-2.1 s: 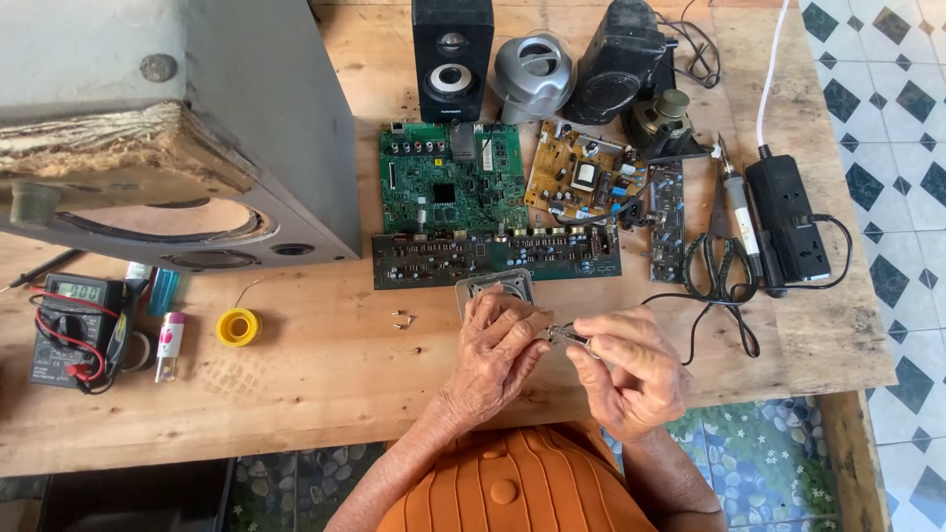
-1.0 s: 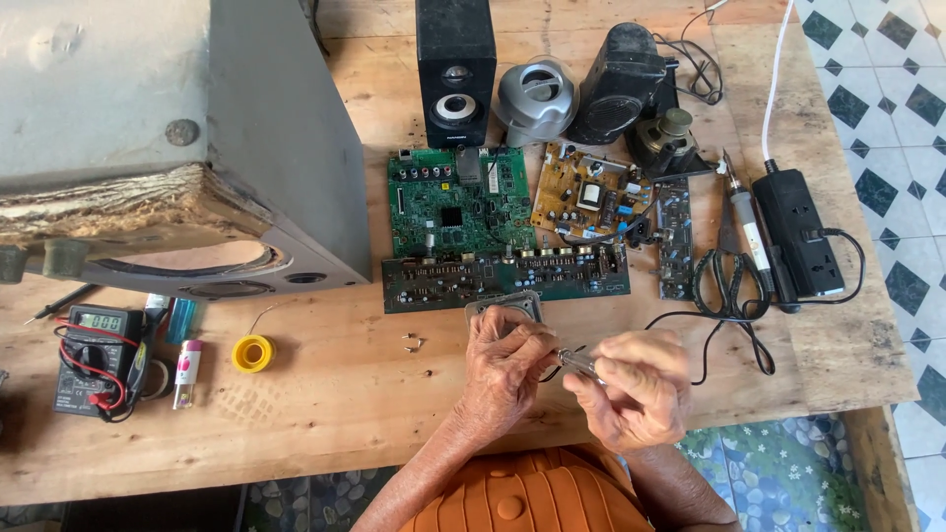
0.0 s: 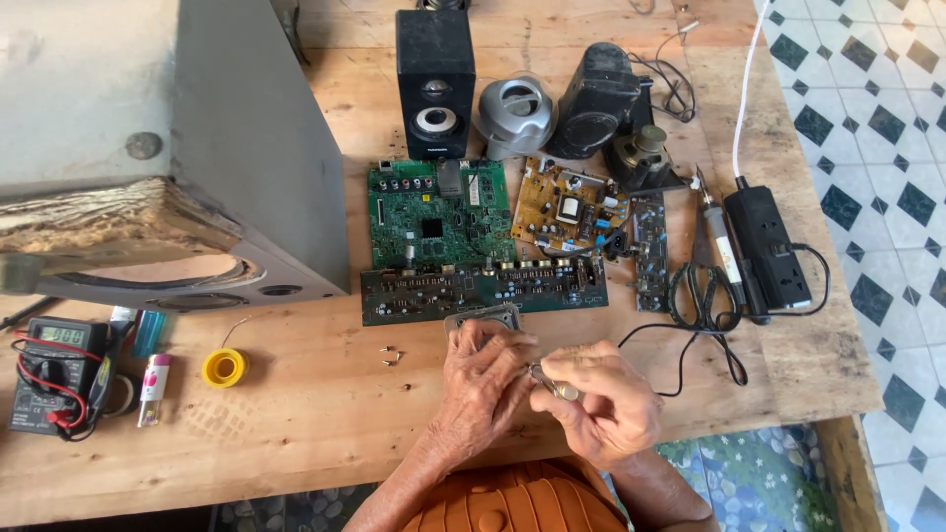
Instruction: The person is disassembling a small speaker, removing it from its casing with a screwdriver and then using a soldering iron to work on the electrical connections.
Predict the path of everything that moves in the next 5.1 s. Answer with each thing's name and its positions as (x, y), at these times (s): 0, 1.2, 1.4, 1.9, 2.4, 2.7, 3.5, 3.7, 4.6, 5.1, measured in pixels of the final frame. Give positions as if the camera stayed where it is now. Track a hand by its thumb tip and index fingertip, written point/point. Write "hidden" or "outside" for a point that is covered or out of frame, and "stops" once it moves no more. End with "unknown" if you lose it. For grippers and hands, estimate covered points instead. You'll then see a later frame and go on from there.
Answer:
clear-handled screwdriver: (554, 386) (546, 366) (523, 367) (558, 358) (567, 366) (566, 365) (588, 362) (596, 354) (564, 344) (561, 339)
left hand: (536, 370)/(537, 346) (533, 362)/(523, 359) (533, 369)/(515, 365) (490, 363)/(505, 352) (511, 356)/(514, 357) (517, 356)/(511, 356) (386, 349)/(376, 352) (378, 361)/(373, 348) (489, 384)/(473, 316) (482, 376)/(442, 311)
right hand: (534, 401)/(558, 367) (537, 374)/(553, 358) (518, 369)/(530, 354) (566, 364)/(581, 353) (581, 370)/(598, 358) (581, 364)/(600, 352) (608, 357)/(633, 346) (618, 352)/(642, 344) (559, 337)/(564, 327) (567, 339)/(555, 321)

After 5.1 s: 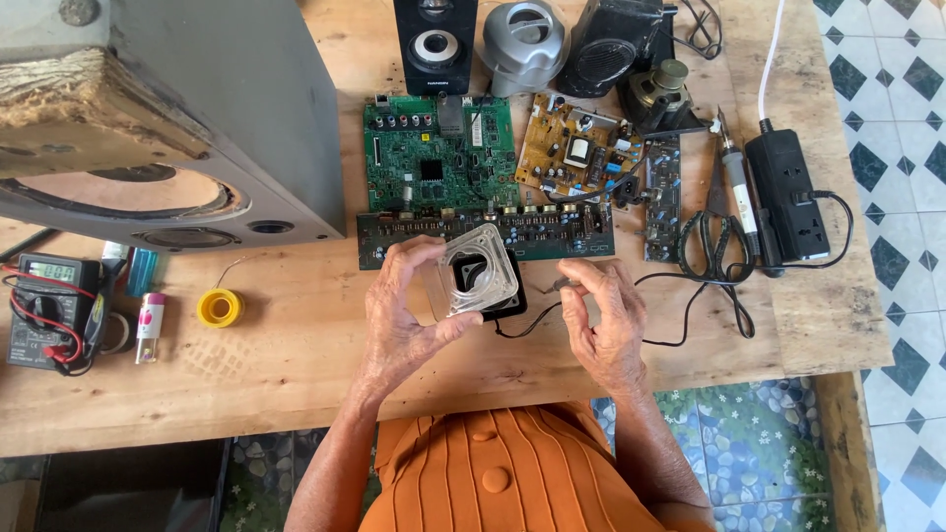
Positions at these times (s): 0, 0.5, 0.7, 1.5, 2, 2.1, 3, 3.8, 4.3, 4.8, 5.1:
clear-handled screwdriver: (566, 284) (566, 285) (566, 287) (566, 286) (568, 280) (569, 280) (579, 273) (566, 282) (571, 277) (608, 261) (686, 281)
clear plastic speaker cover: (470, 273) (492, 288) (490, 289) (318, 323) (297, 304) stops
left hand: (483, 319)/(442, 252) (499, 330)/(480, 267) (495, 331)/(478, 267) (350, 341)/(285, 316) (320, 323)/(257, 295) (317, 321)/(261, 296) (508, 328)/(467, 247) (509, 323)/(487, 256) (502, 314)/(485, 254) (499, 303)/(473, 245) (493, 295)/(465, 236)
right hand: (572, 284)/(561, 265) (570, 283)/(561, 267) (569, 286)/(561, 270) (577, 284)/(581, 267) (577, 279)/(576, 263) (574, 278)/(572, 263) (587, 277)/(610, 258) (596, 275)/(597, 267) (603, 273)/(603, 263) (645, 258)/(650, 249) (697, 268)/(721, 252)

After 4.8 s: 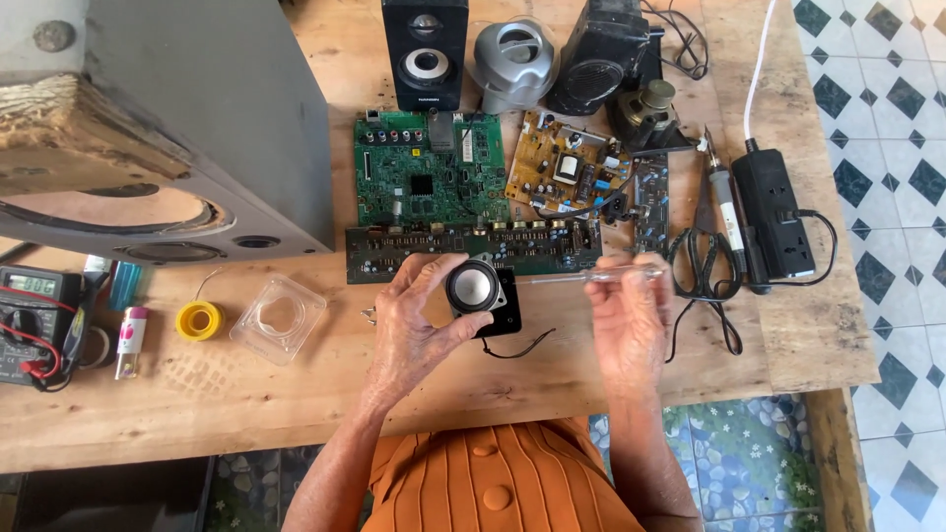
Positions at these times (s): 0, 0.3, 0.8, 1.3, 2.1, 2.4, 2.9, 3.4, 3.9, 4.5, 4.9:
clear-handled screwdriver: (599, 275) (676, 296) (520, 273) (529, 296) (530, 293) (567, 333) (528, 387) (589, 342) (528, 333) (537, 340) (531, 351)
small round speaker driver: (473, 287) (469, 275) (471, 279) (465, 270) (477, 267) (475, 264) (442, 253) (432, 259) (437, 268) (416, 318) (417, 321)
black square speaker casing: (489, 303) (489, 303) (495, 310) (499, 315) (495, 321) (492, 313) (492, 313) (492, 313) (492, 328) (503, 321) (496, 327)
left hand: (490, 317)/(465, 259) (484, 309)/(456, 249) (484, 310)/(459, 252) (484, 307)/(449, 239) (499, 292)/(467, 239) (496, 283)/(458, 240) (463, 267)/(427, 233) (445, 273)/(409, 240) (457, 287)/(410, 243) (446, 352)/(371, 294) (448, 351)/(370, 299)
right hand: (636, 273)/(640, 263) (687, 283)/(710, 268) (506, 280)/(504, 261) (518, 299)/(529, 287) (506, 303)/(523, 289) (534, 332)/(549, 324) (527, 387)/(516, 375) (547, 340)/(544, 335) (524, 330)/(512, 289) (536, 316)/(527, 275) (529, 315)/(523, 281)

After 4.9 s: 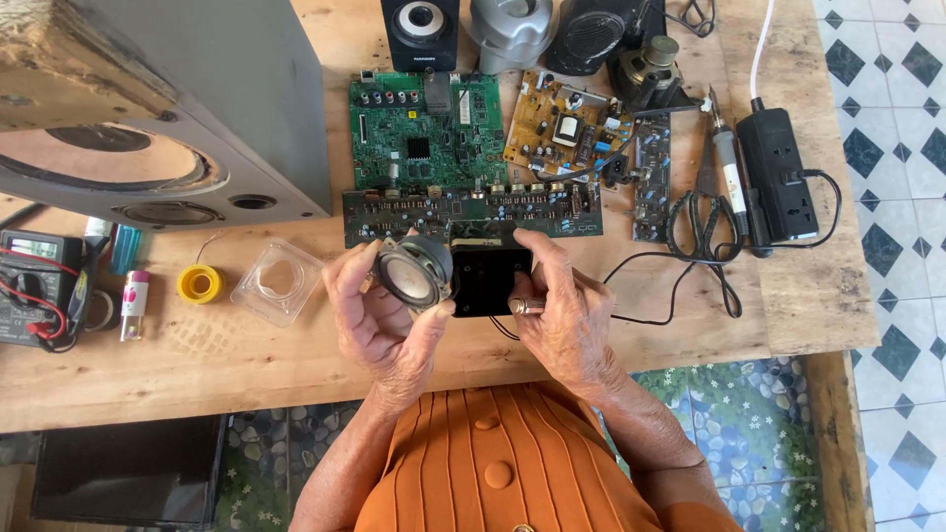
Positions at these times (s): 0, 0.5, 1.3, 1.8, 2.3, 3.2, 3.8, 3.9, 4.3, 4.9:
clear-handled screwdriver: (528, 307) (533, 310) (529, 305) (528, 300) (530, 292) (568, 289) (521, 281) (510, 286) (502, 280) (502, 282)
small round speaker driver: (412, 272) (423, 263) (417, 296) (437, 305) (411, 289) (446, 271) (470, 244) stops
black square speaker casing: (491, 279) (495, 284) (496, 281) (491, 275) (488, 280) (473, 301) stops
left hand: (444, 302)/(365, 249) (447, 291)/(379, 235) (444, 324)/(376, 275) (469, 329)/(399, 278) (424, 314)/(378, 271) (422, 282)/(437, 241) (460, 254)/(469, 219) (469, 256)/(464, 223) (479, 279)/(461, 231) (479, 279)/(459, 230)
right hand: (526, 273)/(520, 236) (529, 282)/(520, 242) (529, 277)/(519, 244) (527, 273)/(516, 239) (529, 274)/(517, 237) (545, 298)/(537, 267) (495, 268)/(489, 254) (476, 273)/(479, 258) (476, 262)/(487, 265) (473, 262)/(479, 264)

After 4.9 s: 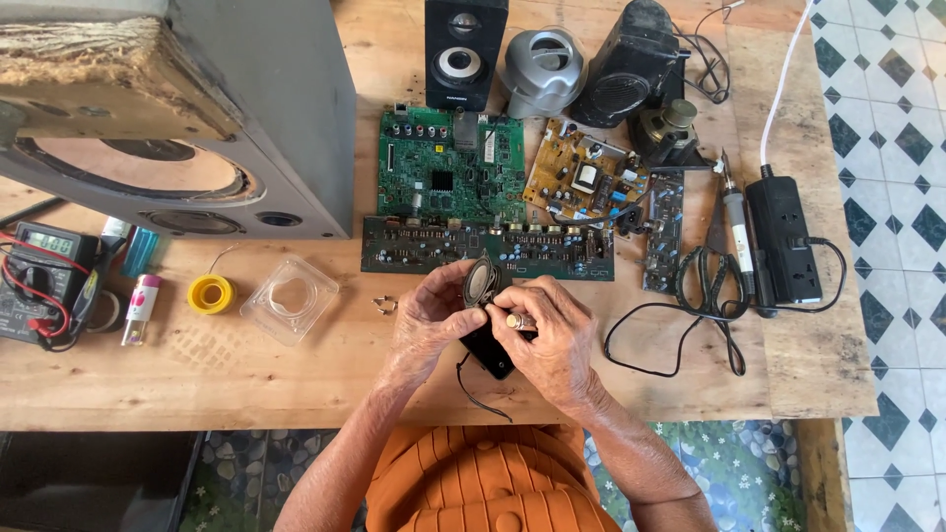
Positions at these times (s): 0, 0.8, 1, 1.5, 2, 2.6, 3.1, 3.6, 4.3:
clear-handled screwdriver: (520, 322) (645, 332) (599, 312) (560, 314) (551, 313) (552, 322) (564, 328) (554, 327) (562, 327)
right hand: (493, 299)/(499, 303) (672, 334)/(619, 324) (604, 324)/(585, 317) (531, 315)/(531, 307) (516, 318)/(521, 298) (520, 318)/(526, 312) (540, 320)/(540, 323) (531, 319)/(534, 321) (542, 317)/(543, 319)

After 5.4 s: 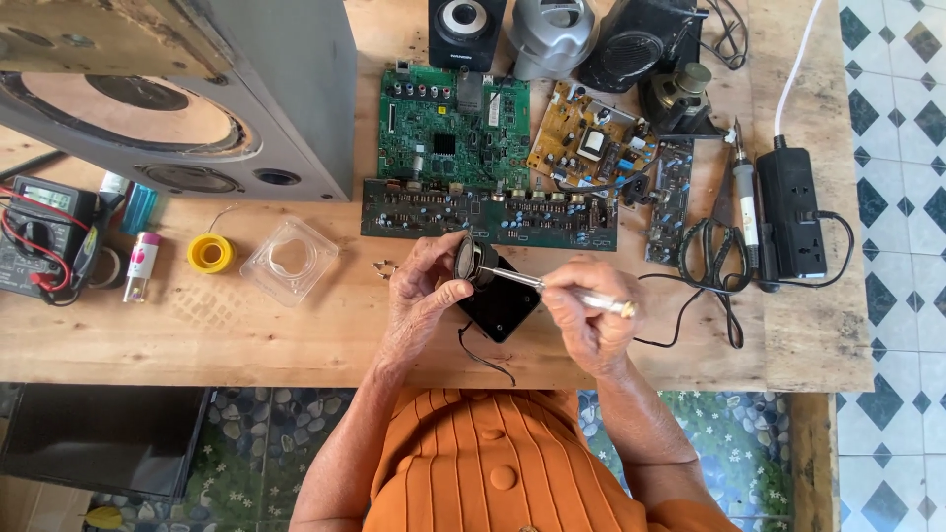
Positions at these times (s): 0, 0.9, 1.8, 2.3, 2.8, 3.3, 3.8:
clear-handled screwdriver: (568, 291) (557, 306) (543, 308) (527, 325) (534, 331) (537, 329) (549, 329)
right hand: (544, 284)/(547, 283) (541, 300)/(545, 297) (526, 300)/(529, 299) (505, 321)/(511, 317) (514, 343)/(522, 325) (520, 337)/(522, 325) (533, 332)/(540, 322)

